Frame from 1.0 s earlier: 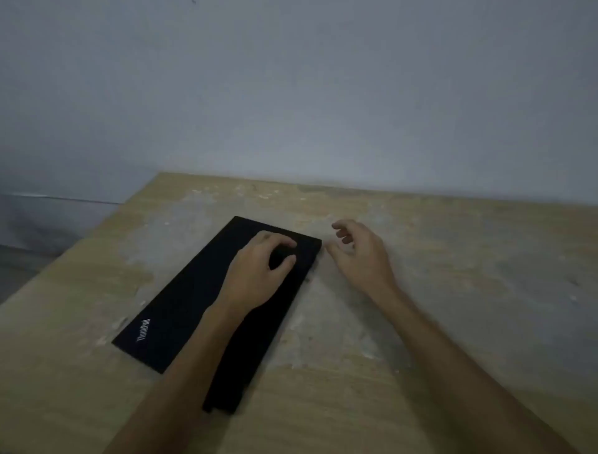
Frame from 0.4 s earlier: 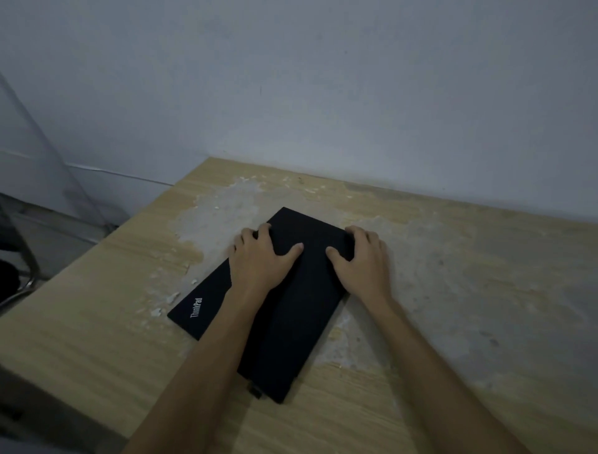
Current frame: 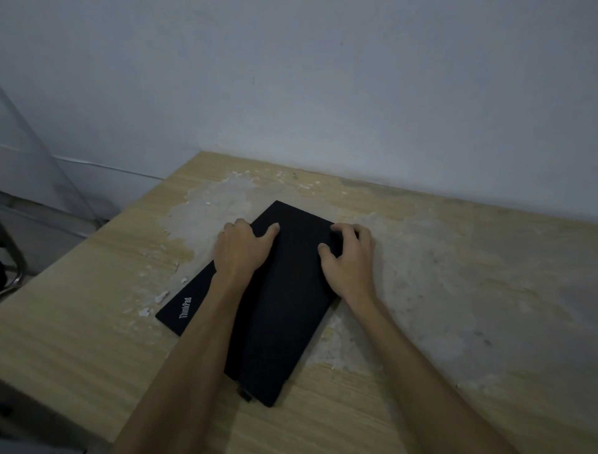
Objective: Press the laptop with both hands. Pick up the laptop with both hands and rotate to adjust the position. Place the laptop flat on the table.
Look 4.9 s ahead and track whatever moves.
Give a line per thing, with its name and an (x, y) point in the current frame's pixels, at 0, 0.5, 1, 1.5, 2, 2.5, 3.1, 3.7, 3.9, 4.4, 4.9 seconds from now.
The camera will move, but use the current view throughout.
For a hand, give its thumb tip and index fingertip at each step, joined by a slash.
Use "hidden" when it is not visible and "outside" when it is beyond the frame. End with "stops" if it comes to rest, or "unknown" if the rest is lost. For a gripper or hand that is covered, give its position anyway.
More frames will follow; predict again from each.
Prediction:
black ThinkPad laptop: (262, 290) (290, 287) (365, 267) (360, 233) (409, 258) (427, 264) (436, 207) (447, 236) (450, 240) (448, 244) (448, 248)
left hand: (274, 222)/(246, 234) (271, 205)/(259, 232) (328, 193)/(338, 205) (299, 187)/(305, 189) (335, 195)/(335, 207) (362, 188)/(366, 212) (340, 171)/(348, 186) (374, 213)/(364, 209) (382, 218)/(372, 215) (380, 222)/(366, 215) (379, 222)/(364, 214)
right hand: (322, 245)/(331, 230) (352, 223)/(364, 207) (416, 200)/(434, 184) (404, 205)/(402, 215) (452, 197)/(473, 242) (462, 202)/(484, 245) (499, 186)/(559, 177) (506, 233)/(511, 241) (510, 239)/(513, 250) (505, 244)/(513, 257) (507, 251)/(521, 260)

